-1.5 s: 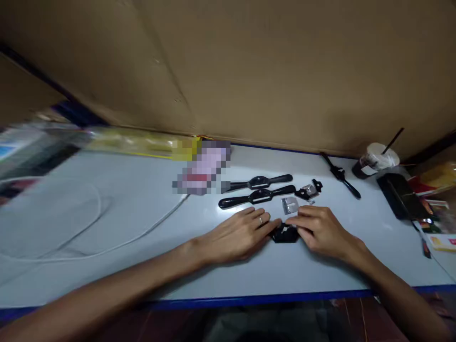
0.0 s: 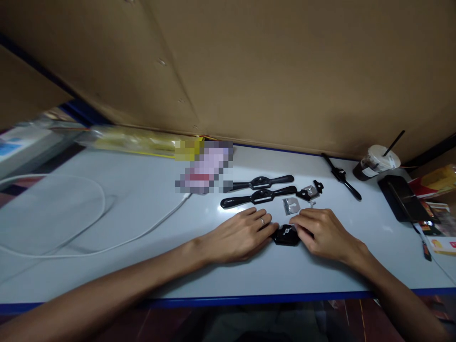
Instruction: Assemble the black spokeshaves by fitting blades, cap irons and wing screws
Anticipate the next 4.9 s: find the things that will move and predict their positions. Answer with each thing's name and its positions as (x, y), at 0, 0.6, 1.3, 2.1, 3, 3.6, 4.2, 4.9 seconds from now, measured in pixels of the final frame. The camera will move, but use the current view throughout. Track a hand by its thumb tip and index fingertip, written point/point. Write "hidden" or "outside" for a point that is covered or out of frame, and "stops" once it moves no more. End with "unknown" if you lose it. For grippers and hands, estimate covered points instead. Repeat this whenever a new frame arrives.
black spokeshave: (286, 237) (286, 237) (287, 234) (287, 234) (287, 233) (287, 236) (331, 178) (330, 181)
silver wing screw: (286, 231) (286, 231) (286, 228) (286, 229) (286, 228) (287, 230) (332, 174) hidden
left hand: (269, 235)/(279, 226) (268, 234)/(273, 231) (267, 233)/(273, 230) (269, 233)/(275, 228) (265, 234)/(274, 229) (266, 233)/(279, 225) (256, 201)/(263, 190) (258, 208)/(266, 200)
right hand: (297, 224)/(291, 229) (289, 231)/(290, 231) (300, 209)/(302, 219) (301, 236)/(290, 225) (307, 233)/(296, 234) (305, 243)/(306, 236) (338, 189)/(336, 189) (338, 190)/(339, 190)

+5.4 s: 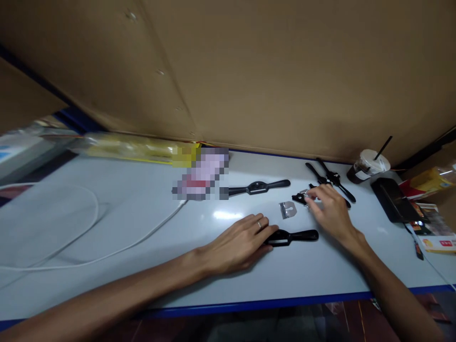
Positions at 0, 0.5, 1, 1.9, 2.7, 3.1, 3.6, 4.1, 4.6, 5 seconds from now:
slotted steel blade: (288, 209) (284, 209) (288, 211) (280, 232) (281, 231) (281, 231) hidden hidden hidden hidden
black cap iron: (314, 189) (314, 189) (314, 189) (314, 189) (314, 189) (310, 190) (281, 233) stops
silver wing screw: (309, 207) (309, 207) (309, 207) (309, 207) (309, 207) (309, 207) (309, 207) (309, 207) (306, 210) (284, 225)
left hand: (270, 244)/(278, 232) (272, 241)/(272, 231) (260, 237)/(262, 236) (264, 236)/(261, 236) (264, 237)/(260, 237) (264, 236)/(261, 236) (264, 235)/(263, 235) (265, 236)/(262, 234) (263, 233)/(262, 235) (262, 231)/(261, 236)
right hand: (308, 198)/(308, 197) (284, 211)/(289, 205) (291, 208)/(291, 210) (283, 225)/(282, 231) (319, 188)/(322, 192) (313, 188)/(314, 196) (284, 229)/(285, 237) (313, 200)/(313, 205) (313, 212)/(308, 216) (286, 223)/(285, 226)

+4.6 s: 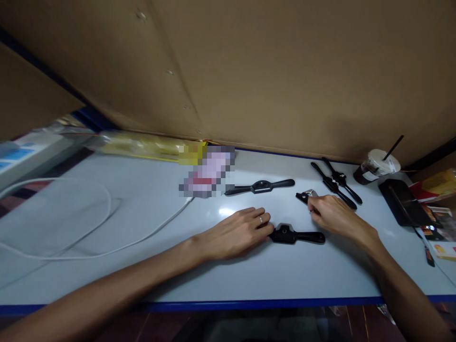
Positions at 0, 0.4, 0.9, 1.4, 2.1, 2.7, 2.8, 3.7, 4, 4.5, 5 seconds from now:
silver wing screw: (311, 211) (288, 225) (286, 228) stops
right hand: (318, 213)/(312, 217) (289, 223)/(289, 226) (285, 224)/(286, 227) (285, 223)/(288, 227) (289, 218)/(290, 227) (287, 231)/(289, 240) (282, 231)/(284, 241) (286, 224)/(288, 235) (284, 224)/(287, 235) (282, 227)/(288, 238) (283, 231)/(288, 230)

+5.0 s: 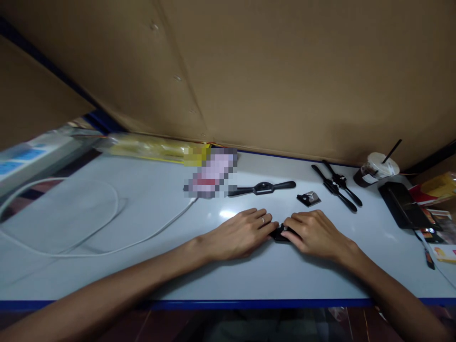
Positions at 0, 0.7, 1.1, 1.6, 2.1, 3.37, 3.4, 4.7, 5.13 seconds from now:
black spokeshave: (281, 236) (283, 230) (282, 228) (332, 224) (335, 214) (331, 196) stops
black spokeshave: (264, 188) (264, 188) (264, 188) (264, 187) (271, 201) (291, 240) stops
slotted steel blade: (313, 198) (313, 198) (313, 198) (313, 198) (313, 198) (297, 198) (295, 200) (287, 222) (300, 206)
black cap iron: hidden (283, 228) (282, 226) (332, 223) (335, 213) hidden hidden hidden hidden
silver wing screw: (284, 229) (284, 224) (282, 224) (332, 221) (335, 211) hidden hidden hidden hidden
silver wing screws: (311, 197) (311, 197) (311, 197) (311, 197) (311, 197) (295, 197) (293, 199) (280, 208) (280, 208)
left hand: (268, 234)/(273, 230) (270, 231)/(268, 231) (272, 235)/(267, 228) (256, 200)/(263, 188) (254, 207)/(264, 202) (273, 243)/(280, 237) (273, 244)/(280, 237) (266, 237)/(276, 239) (267, 241)/(273, 238)
right hand: (284, 232)/(289, 232) (287, 218)/(291, 224) (299, 229)/(295, 227) (351, 218)/(340, 219) (354, 213)/(343, 209) (296, 206)/(299, 198) (295, 208)/(296, 200) (293, 230)/(285, 216) (301, 210)/(297, 206)

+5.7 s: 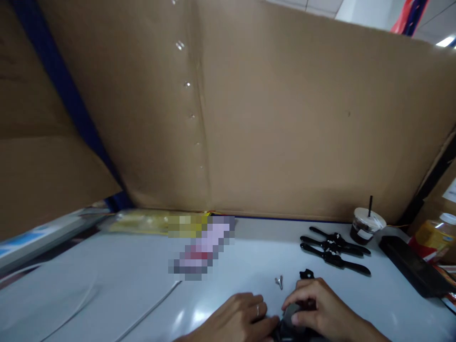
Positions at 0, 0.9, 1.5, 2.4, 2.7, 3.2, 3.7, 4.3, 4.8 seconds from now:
black spokeshave: (288, 333) outside stops
slotted steel blade: (291, 317) (294, 332) (291, 330) (292, 330) (292, 330) hidden hidden hidden hidden
black cap iron: (306, 275) (306, 275) (306, 275) (307, 290) (304, 292) (292, 334) (291, 334) (296, 336) (290, 336)
silver wing screws: (279, 281) (279, 281) (279, 281) (279, 281) (279, 281) (279, 281) (287, 282) (291, 299) (297, 320)
left hand: (274, 336)/(271, 328) outside/(280, 324) outside/(278, 330) (274, 340)/(280, 326) (273, 341)/(280, 326) outside/(281, 325) (273, 341)/(280, 326) (250, 339)/(285, 337) (268, 339)/(276, 335)
right hand: (299, 327)/(280, 318) (292, 324)/(303, 332) (294, 314)/(300, 323) (308, 286)/(311, 286) (305, 289)/(304, 288) (291, 305)/(291, 316) (287, 284)/(286, 288) (303, 276)/(303, 281) (296, 312)/(299, 323)

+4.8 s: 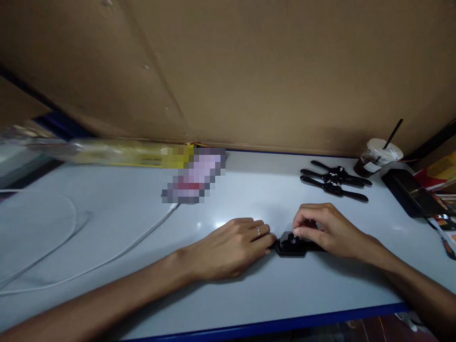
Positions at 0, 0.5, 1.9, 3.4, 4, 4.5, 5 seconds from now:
silver wing screws: (295, 236) (285, 237) hidden hidden (286, 236) (287, 236) hidden
left hand: (268, 246)/(275, 243) (268, 245)/(275, 245) (268, 243)/(269, 248) stops
right hand: (294, 230)/(297, 237) (289, 235)/(294, 247) (294, 227)/(297, 240) (294, 244)/(296, 252) (289, 232)/(294, 244) (290, 230)/(298, 240) (294, 225)/(298, 239)

